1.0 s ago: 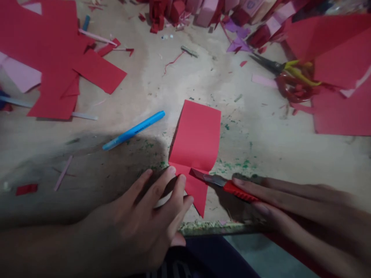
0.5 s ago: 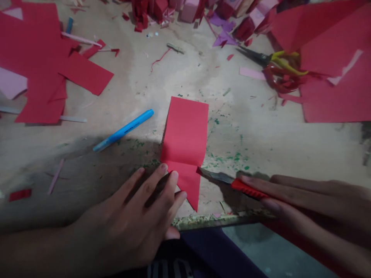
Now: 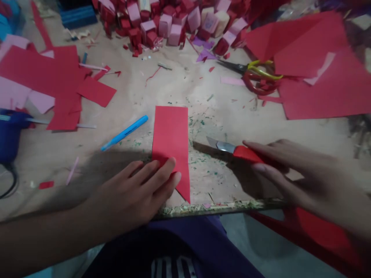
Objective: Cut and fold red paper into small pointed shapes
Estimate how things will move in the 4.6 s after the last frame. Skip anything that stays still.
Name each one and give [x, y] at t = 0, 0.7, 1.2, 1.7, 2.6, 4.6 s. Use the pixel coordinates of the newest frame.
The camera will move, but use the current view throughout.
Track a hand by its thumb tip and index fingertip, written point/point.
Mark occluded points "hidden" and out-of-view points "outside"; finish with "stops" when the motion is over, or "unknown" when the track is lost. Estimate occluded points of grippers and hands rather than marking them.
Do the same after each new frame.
red utility knife: [245, 154] [253, 127] stops
red paper piece: [171, 139] [191, 136] [160, 119] [155, 114] [163, 84] [159, 85]
triangular red paper offcut: [182, 184] [125, 78] [88, 67] [56, 82] stops
left hand: [160, 188]/[175, 175] [154, 90]/[149, 105] [83, 47]/[89, 69] [55, 65]/[87, 62] [136, 109]/[137, 113] unknown
right hand: [258, 166]/[241, 148] [200, 143]/[190, 136] [157, 104]/[161, 115] [160, 103]/[159, 110] [167, 98]/[164, 91] [160, 108]/[159, 90]

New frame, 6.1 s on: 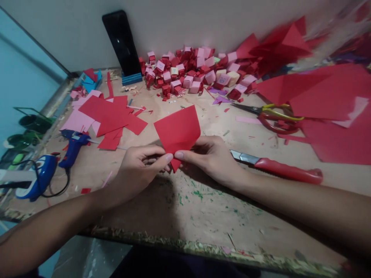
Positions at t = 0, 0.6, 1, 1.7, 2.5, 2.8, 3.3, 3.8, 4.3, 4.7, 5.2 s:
red paper piece: [177, 134] [175, 136] [176, 136] [174, 138] [171, 129] [169, 128] [167, 126] [167, 126] [161, 124] [177, 136] [176, 137]
left hand: [172, 154]/[170, 165] [170, 150]/[168, 164] [167, 149]/[166, 165] [167, 150]/[165, 165] [165, 147]/[163, 161] [162, 144]/[163, 159] [161, 143]/[163, 159] [161, 143]/[161, 157] [155, 140]/[158, 155] [169, 149]/[167, 163] [169, 152]/[168, 164]
right hand: [173, 154]/[176, 157] [172, 154]/[175, 158] [180, 146]/[183, 162] [188, 136]/[187, 161] [168, 166]/[174, 175] [168, 166]/[172, 174] [167, 165]/[172, 174] [165, 170]/[175, 177] [168, 176]/[177, 180] [172, 159]/[180, 171] [179, 149]/[190, 170]

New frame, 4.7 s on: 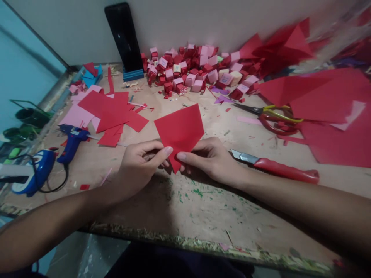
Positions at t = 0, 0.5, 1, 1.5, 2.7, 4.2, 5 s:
red paper piece: [179, 134] [178, 135] [179, 136] [166, 128] [179, 137] [175, 156] [179, 162]
left hand: [171, 147]/[169, 160] [171, 150]/[169, 162] [170, 149]/[168, 163] [160, 141]/[157, 155] [167, 140]/[161, 142] [167, 141]/[171, 147] [174, 154]/[176, 155]
right hand: [175, 156]/[181, 169] [181, 146]/[191, 168] [191, 136]/[195, 164] [193, 129]/[196, 137] [182, 147]/[175, 144] [187, 149]/[173, 147] [178, 152]/[176, 154]

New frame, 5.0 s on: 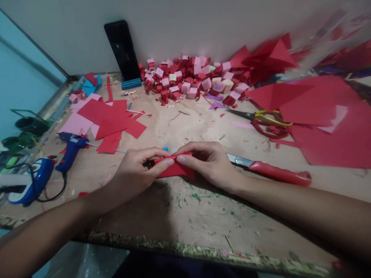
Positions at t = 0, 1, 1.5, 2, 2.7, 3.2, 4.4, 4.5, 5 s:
red paper piece: [176, 167] [176, 167] [175, 169] [176, 172] [175, 174] [183, 189] [179, 190] [179, 188] [180, 181]
left hand: [171, 159]/[173, 160] [166, 156]/[168, 163] [168, 158]/[170, 165] [169, 161]/[173, 168] [169, 162]/[168, 172] [176, 173]/[176, 171] [171, 241]/[179, 231] [173, 243]/[178, 236] [170, 215]/[175, 211]
right hand: [174, 158]/[173, 159] [178, 152]/[177, 159] [177, 155]/[174, 160] [173, 158]/[171, 164] [173, 159]/[174, 167] [206, 189]/[188, 180] [198, 206]/[183, 195] [198, 203]/[184, 194] [199, 187]/[194, 190]

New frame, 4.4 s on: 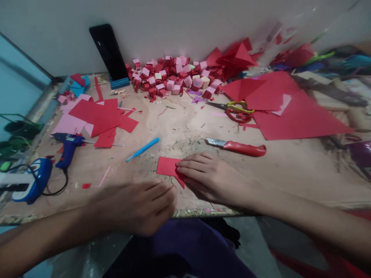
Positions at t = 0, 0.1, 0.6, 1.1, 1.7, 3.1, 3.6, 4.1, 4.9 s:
red utility knife: [235, 147] [235, 147] [235, 147] [235, 147] [235, 147] [235, 147] [235, 147] [235, 147] [222, 154]
red paper piece: [172, 168] [171, 167] [172, 161] [170, 155] [170, 160] [173, 160] [171, 163] stops
triangular red paper offcut: [105, 119] [105, 119] [105, 119] [105, 119] [105, 119] [102, 127] outside [233, 51] [225, 72]
left hand: [168, 204]/[173, 197] [169, 204]/[173, 200] [165, 187]/[170, 184] [168, 190]/[174, 171] [170, 193]/[176, 174] [173, 195]/[178, 172] [172, 196]/[176, 174] [173, 193]/[177, 174] [172, 197]/[173, 172]
right hand: [187, 178]/[175, 172] [186, 176]/[175, 171] [187, 163]/[183, 166] [181, 167]/[174, 161] [181, 164]/[171, 158] [106, 126]/[104, 128] [244, 1]/outside [246, 42]/[246, 48] [217, 161]/[212, 155]

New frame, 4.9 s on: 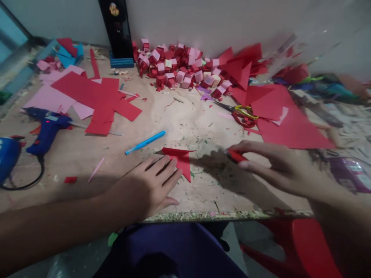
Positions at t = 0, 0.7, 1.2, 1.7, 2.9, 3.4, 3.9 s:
red utility knife: [235, 156] [189, 147] [186, 147] [189, 149] hidden [216, 155] [229, 152]
red paper piece: [180, 161] [182, 158] [182, 154] [183, 156] [183, 160] [180, 159] [178, 152]
left hand: [177, 198]/[179, 171] [178, 202]/[180, 170] [180, 197]/[181, 169] [180, 197]/[181, 168] [176, 199]/[180, 176] [175, 200]/[181, 175] [177, 187]/[183, 169]
right hand: [236, 163]/[226, 155] [192, 152]/[187, 153] [190, 151]/[186, 150] [193, 151]/[188, 153] unknown

